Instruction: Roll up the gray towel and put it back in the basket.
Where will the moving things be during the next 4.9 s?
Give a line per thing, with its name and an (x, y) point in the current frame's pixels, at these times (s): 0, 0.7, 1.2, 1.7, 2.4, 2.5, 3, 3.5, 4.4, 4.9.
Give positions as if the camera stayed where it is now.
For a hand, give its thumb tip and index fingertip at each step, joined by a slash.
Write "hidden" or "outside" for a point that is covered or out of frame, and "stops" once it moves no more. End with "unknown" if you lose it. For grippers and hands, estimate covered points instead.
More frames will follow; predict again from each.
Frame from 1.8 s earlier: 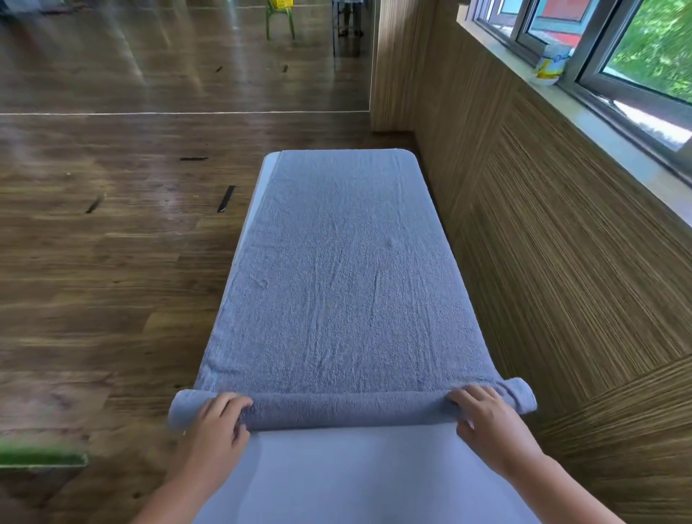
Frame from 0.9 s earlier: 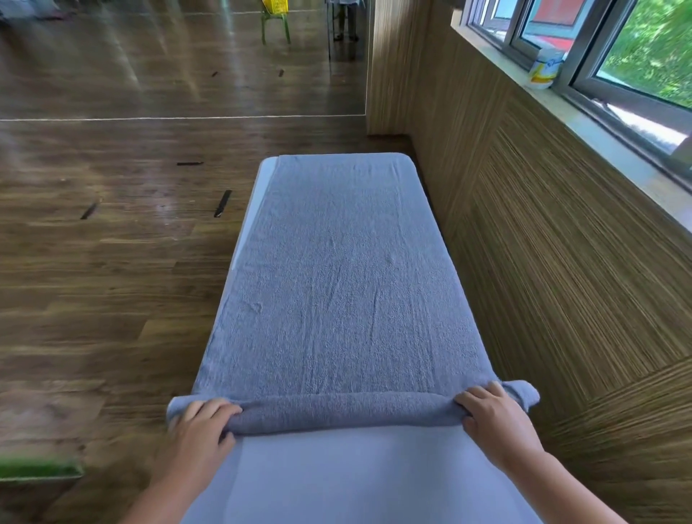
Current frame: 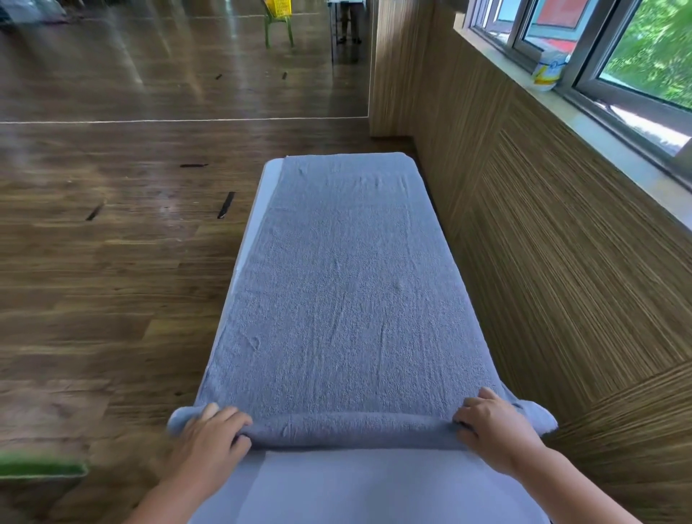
gray towel: (350, 313) (353, 319) (353, 313) (355, 319) (358, 323) (358, 325) (360, 332) (360, 335) (362, 345) (363, 334)
left hand: (239, 440)/(243, 438) (260, 440)/(258, 444) (269, 446)/(276, 425) (266, 424)/(277, 419) (268, 420)/(274, 418) (272, 428)/(283, 424) (273, 437)/(279, 430) (290, 454)/(292, 444) (289, 435)/(282, 443) (287, 448)/(296, 423)
right hand: (458, 426)/(465, 431) (453, 431)/(460, 436) (460, 452)/(457, 439) (463, 441)/(460, 432) (459, 433)/(463, 435) (460, 443)/(457, 443) (450, 437)/(463, 449) (442, 460)/(450, 456) (442, 442)/(451, 446) (457, 458)/(459, 452)

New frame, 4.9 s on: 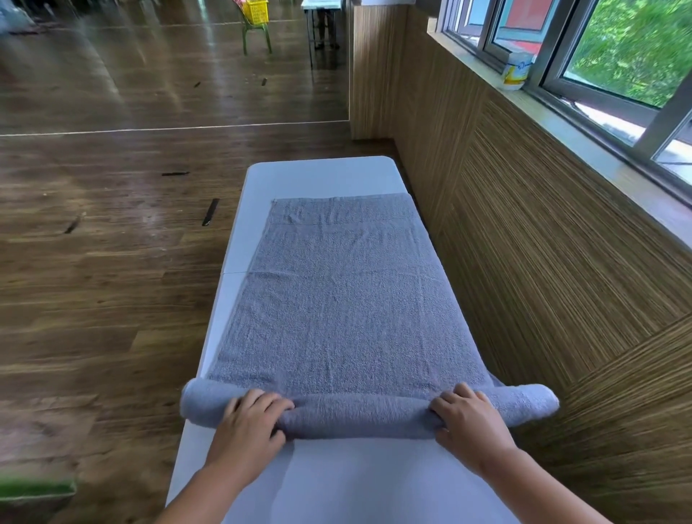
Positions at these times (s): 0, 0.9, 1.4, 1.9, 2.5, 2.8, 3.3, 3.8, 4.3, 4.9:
gray towel: (350, 326) (347, 338) (346, 344) (351, 389) (357, 407) (355, 397) (352, 394) (353, 385) (356, 384) (354, 391)
left hand: (281, 441)/(289, 416) (275, 442)/(289, 407) (252, 452)/(256, 391) outside/(241, 474) outside (232, 511)/(237, 495) outside/(243, 513) (248, 519)/(254, 486) (244, 472)/(253, 462) (255, 478)/(253, 477)
right hand: (445, 438)/(446, 433) (436, 449)/(429, 419) (432, 480)/(421, 428) outside/(423, 469) outside (481, 476)/(486, 481) (483, 509)/(486, 506) (476, 502)/(467, 473) (470, 455)/(463, 446) (464, 457)/(470, 459)

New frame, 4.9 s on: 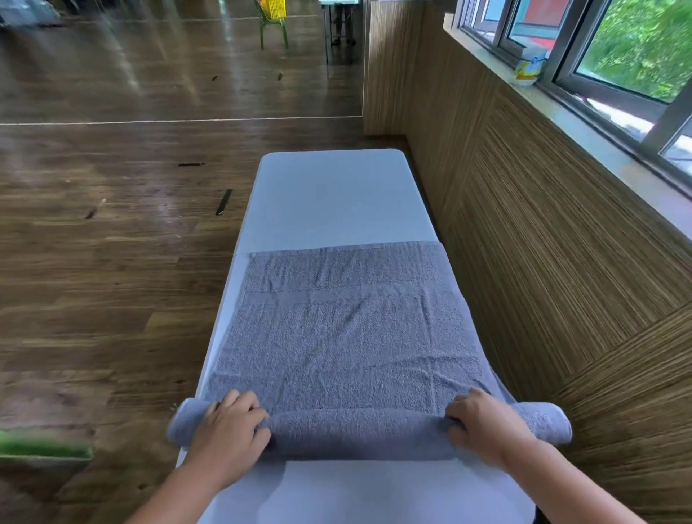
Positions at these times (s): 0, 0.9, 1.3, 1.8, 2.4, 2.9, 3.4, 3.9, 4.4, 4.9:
gray towel: (355, 362) (356, 358) (359, 366) (362, 362) (360, 360) (363, 370) (363, 372) (365, 367) (367, 385) (370, 371)
left hand: (260, 433)/(259, 434) (277, 415)/(285, 408) (285, 433)/(285, 423) (289, 441)/(295, 409) (302, 419)/(297, 396) (289, 400)/(290, 390) (292, 418)/(295, 400) (300, 382)/(296, 379) (289, 402)/(293, 391) (291, 405)/(298, 379)
right hand: (455, 425)/(461, 428) (451, 421)/(446, 416) (443, 431)/(449, 426) (444, 440)/(438, 417) (442, 423)/(433, 402) (444, 400)/(439, 393) (442, 421)/(445, 406) (437, 395)/(432, 386) (441, 393)/(446, 392) (440, 400)/(438, 387)

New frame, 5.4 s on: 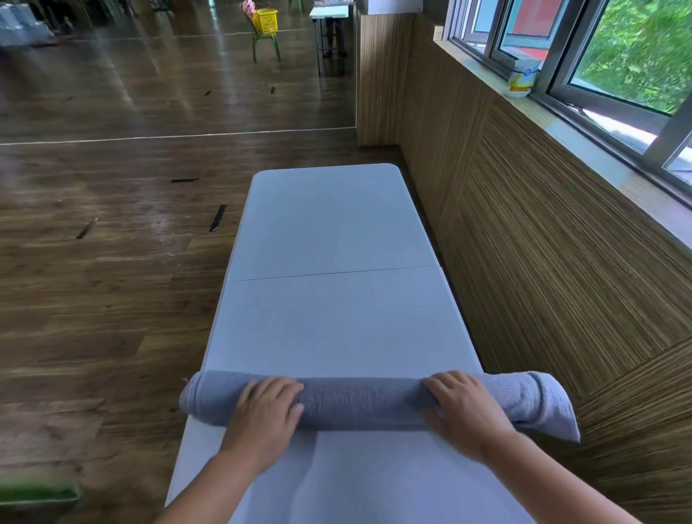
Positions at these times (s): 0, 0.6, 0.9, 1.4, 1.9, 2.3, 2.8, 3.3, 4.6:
gray towel: (370, 403) (374, 402) (373, 380) (354, 374) (378, 390) (377, 404) (353, 360) (55, 480) outside
left hand: (298, 407)/(300, 393) (267, 448)/(287, 394) (270, 390)/(275, 359) (333, 366)/(305, 362) (381, 421)/(373, 386) (343, 447)/(346, 361) (312, 393)/(318, 321) outside/(18, 424) outside
right hand: (428, 413)/(430, 398) (478, 427)/(454, 385) (480, 395)/(476, 368) (369, 403)/(390, 370) (379, 441)/(374, 385) (419, 433)/(400, 358) (398, 374)/(379, 318) (157, 451)/(124, 381) outside

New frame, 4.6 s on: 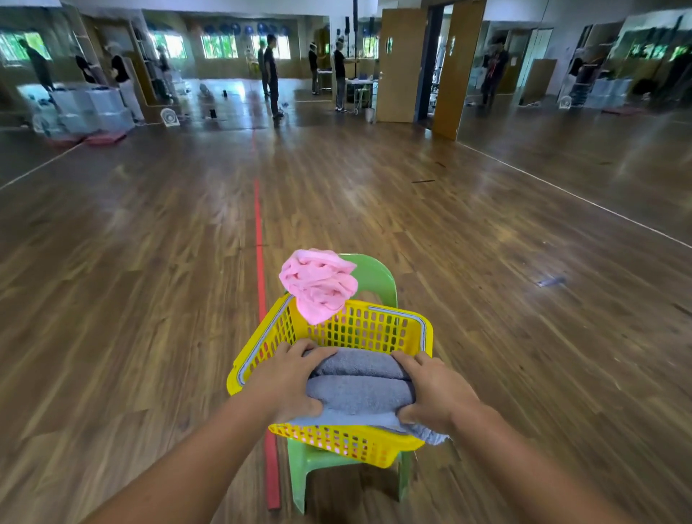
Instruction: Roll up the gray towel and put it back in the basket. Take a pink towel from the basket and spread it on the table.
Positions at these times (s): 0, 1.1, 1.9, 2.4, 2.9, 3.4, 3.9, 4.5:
gray towel: (360, 389) (345, 335) (331, 304) (331, 304) (331, 304) (331, 304) (331, 304) hidden
pink towel: (318, 283) (318, 283) (318, 283) (318, 283) (319, 294) (312, 296) (393, 277) outside
left hand: (321, 406)/(337, 345) (323, 350)/(333, 325) (304, 288)/(298, 294) (295, 241)/(289, 248) (297, 268)/(315, 258) (295, 275)/(305, 267) (361, 249)/(374, 241) outside
right hand: (400, 413)/(392, 348) (365, 355)/(368, 327) (357, 289)/(362, 281) (322, 268)/(329, 250) (321, 288)/(335, 273) (307, 277)/(309, 265) (385, 258)/(394, 245) outside

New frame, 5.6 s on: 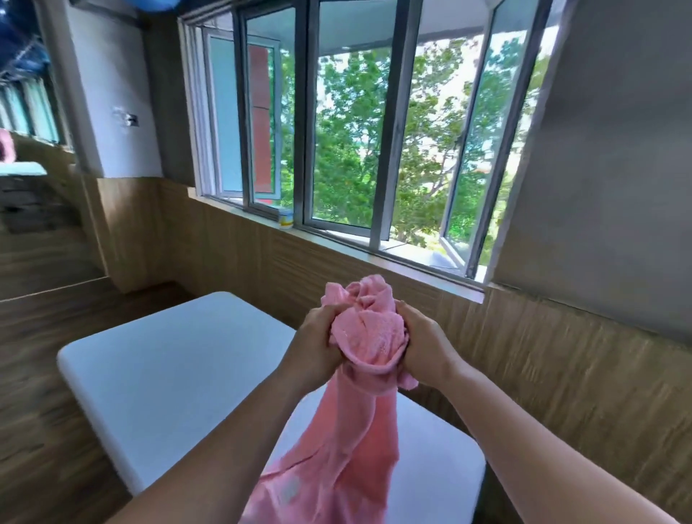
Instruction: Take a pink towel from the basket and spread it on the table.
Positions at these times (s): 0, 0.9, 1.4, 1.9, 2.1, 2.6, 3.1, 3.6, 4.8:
pink towel: (355, 400) (365, 452) (351, 447) (355, 410) (350, 417) (352, 430) (348, 458) (344, 386) (290, 366)
left hand: (360, 337)/(358, 312) (325, 439)/(305, 445) (262, 482)/(269, 492) (248, 456)/(251, 448) (226, 472)/(245, 451) (225, 482)/(239, 501) (344, 474)/(344, 467) (307, 385)/(311, 394) outside
right hand: (386, 319)/(372, 321) (398, 401)/(399, 386) (388, 383)/(386, 383) (371, 341)/(375, 335) (386, 340)/(385, 342) (394, 341)/(393, 343) (380, 432)/(384, 435) (379, 353)/(342, 349) (402, 346)/(399, 343)

